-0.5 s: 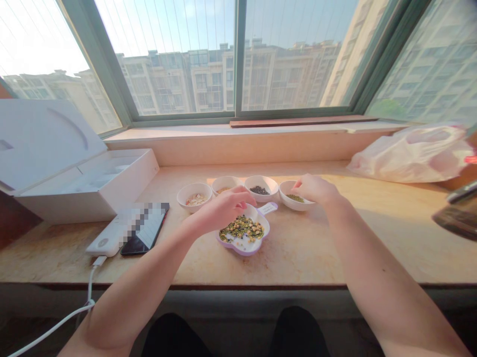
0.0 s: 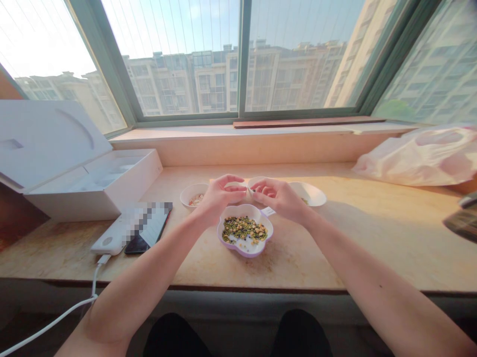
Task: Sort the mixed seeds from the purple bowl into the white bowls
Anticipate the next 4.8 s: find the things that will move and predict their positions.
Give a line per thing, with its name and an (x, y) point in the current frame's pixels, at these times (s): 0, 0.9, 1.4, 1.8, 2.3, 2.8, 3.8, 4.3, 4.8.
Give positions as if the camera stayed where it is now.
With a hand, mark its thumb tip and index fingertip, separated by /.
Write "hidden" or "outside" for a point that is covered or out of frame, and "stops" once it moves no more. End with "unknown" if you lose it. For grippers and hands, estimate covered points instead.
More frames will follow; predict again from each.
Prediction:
pinch of green seeds: (247, 189) (248, 199) (271, 181) (297, 189) hidden hidden hidden hidden hidden
pinch of green seeds: hidden hidden hidden hidden hidden hidden (249, 200) (268, 180) (296, 185)
left hand: (247, 195)/(244, 183) (232, 196)/(241, 198) (237, 236)/(245, 227) (231, 221)/(245, 227) (230, 218)/(246, 224) (239, 208)/(261, 203) (243, 200)/(259, 190) (235, 222)/(244, 225) unknown
right hand: (252, 194)/(250, 191) (246, 199)/(248, 201) (272, 183)/(273, 185) (298, 194)/(297, 194) (298, 196)/(297, 194) (277, 184)/(275, 185) (248, 201)/(251, 207) (270, 184)/(267, 185) (298, 189)/(295, 188)

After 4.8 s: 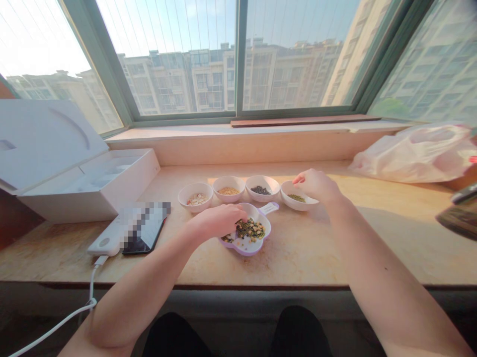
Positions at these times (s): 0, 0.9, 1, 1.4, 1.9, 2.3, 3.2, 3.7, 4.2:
pinch of mixed seeds: hidden hidden hidden hidden hidden hidden (238, 202) (248, 191) (261, 178)
right hand: (296, 188)/(292, 186) (284, 185)/(285, 185) (283, 183)/(284, 184) (238, 232)/(238, 224) (240, 229)/(239, 233) (244, 227)/(240, 234) (246, 205)/(236, 206) (249, 193)/(250, 189) (262, 178)/(264, 176)

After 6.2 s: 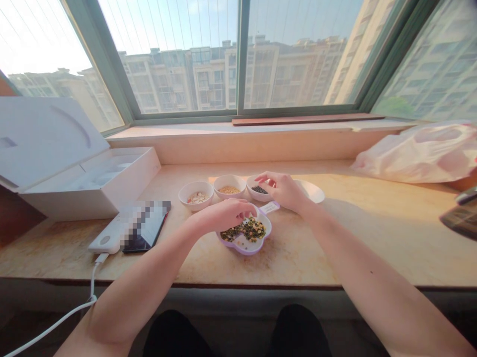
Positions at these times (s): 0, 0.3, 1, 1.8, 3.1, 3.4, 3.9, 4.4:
pinch of green seeds: hidden (247, 192) (244, 193) (294, 191) hidden hidden hidden hidden
left hand: (242, 219)/(256, 222) (247, 197)/(247, 184) (244, 193)/(242, 185) (226, 228)/(239, 234) (233, 192)/(243, 192) (227, 185)/(237, 179) (233, 189)/(242, 184) (234, 191)/(241, 190)
right hand: (259, 183)/(254, 184) (257, 185)/(251, 185) (239, 195)/(241, 197) (298, 195)/(297, 197) (261, 190)/(258, 192) (237, 218)/(232, 217) (226, 235)/(225, 230) (230, 227)/(229, 232)

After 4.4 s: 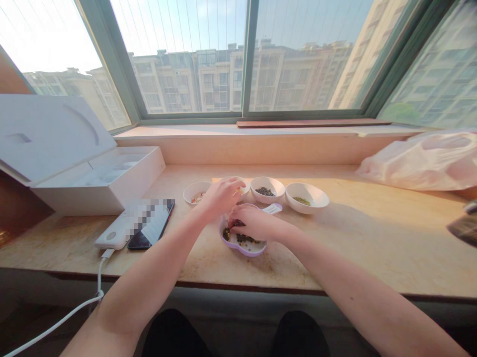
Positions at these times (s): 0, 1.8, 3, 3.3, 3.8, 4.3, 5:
pinch of green seeds: hidden hidden (254, 196) (250, 191) (250, 196) (266, 180) (288, 185)
right hand: (233, 229)/(232, 233) (299, 199)/(298, 199) (287, 185)/(283, 185) (284, 183)/(280, 185) (249, 198)/(254, 209) (265, 182)/(264, 187) (290, 189)/(290, 194)

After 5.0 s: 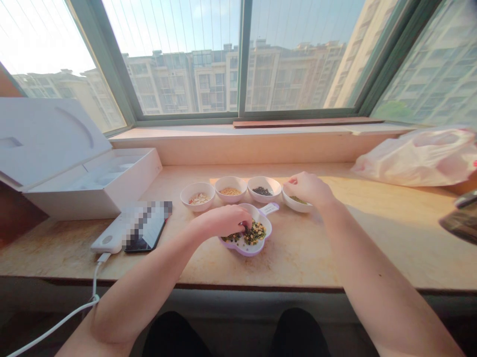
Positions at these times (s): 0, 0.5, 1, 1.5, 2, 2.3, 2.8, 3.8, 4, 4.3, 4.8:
pinch of green seeds: hidden hidden hidden (245, 185) (247, 197) (251, 201) (292, 185) hidden hidden hidden hidden
left hand: (240, 229)/(249, 235) (239, 221)/(254, 228) (243, 209)/(259, 209) (233, 192)/(247, 187) (247, 198)/(257, 194) (249, 206)/(258, 201) (246, 249)/(251, 234) (246, 221)/(255, 228) (246, 217)/(253, 222) (243, 204)/(252, 203) (250, 206)/(253, 205)
right hand: (287, 188)/(287, 193) (280, 184)/(281, 187) (278, 183)/(278, 187) (265, 186)/(265, 189) (247, 198)/(251, 209) (247, 203)/(256, 210) (292, 191)/(291, 192) (287, 192)/(285, 193) (288, 190)/(287, 190) (268, 182)/(267, 185) (246, 206)/(257, 215)

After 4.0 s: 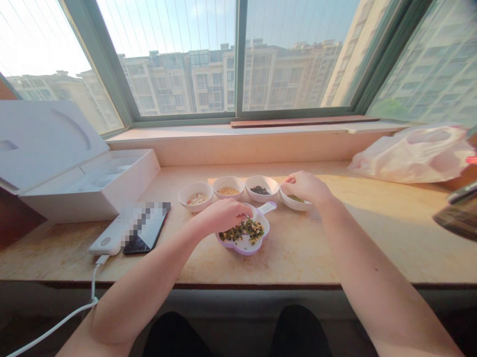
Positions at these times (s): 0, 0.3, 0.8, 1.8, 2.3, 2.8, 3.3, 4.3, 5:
pinch of green seeds: hidden (248, 199) (247, 203) (281, 178) (290, 187) hidden hidden hidden hidden
pinch of green seeds: hidden hidden hidden hidden hidden hidden (242, 191) (239, 197) (294, 186)
left hand: (244, 216)/(252, 221) (241, 203)/(250, 202) (248, 205)/(251, 204) unknown
right hand: (286, 189)/(285, 189) (266, 181)/(265, 184) (244, 205)/(255, 214) (288, 181)/(280, 183) (291, 191)/(289, 190) (292, 183)/(288, 181) (253, 186)/(250, 184) (244, 197)/(240, 200) (293, 192)/(294, 194)

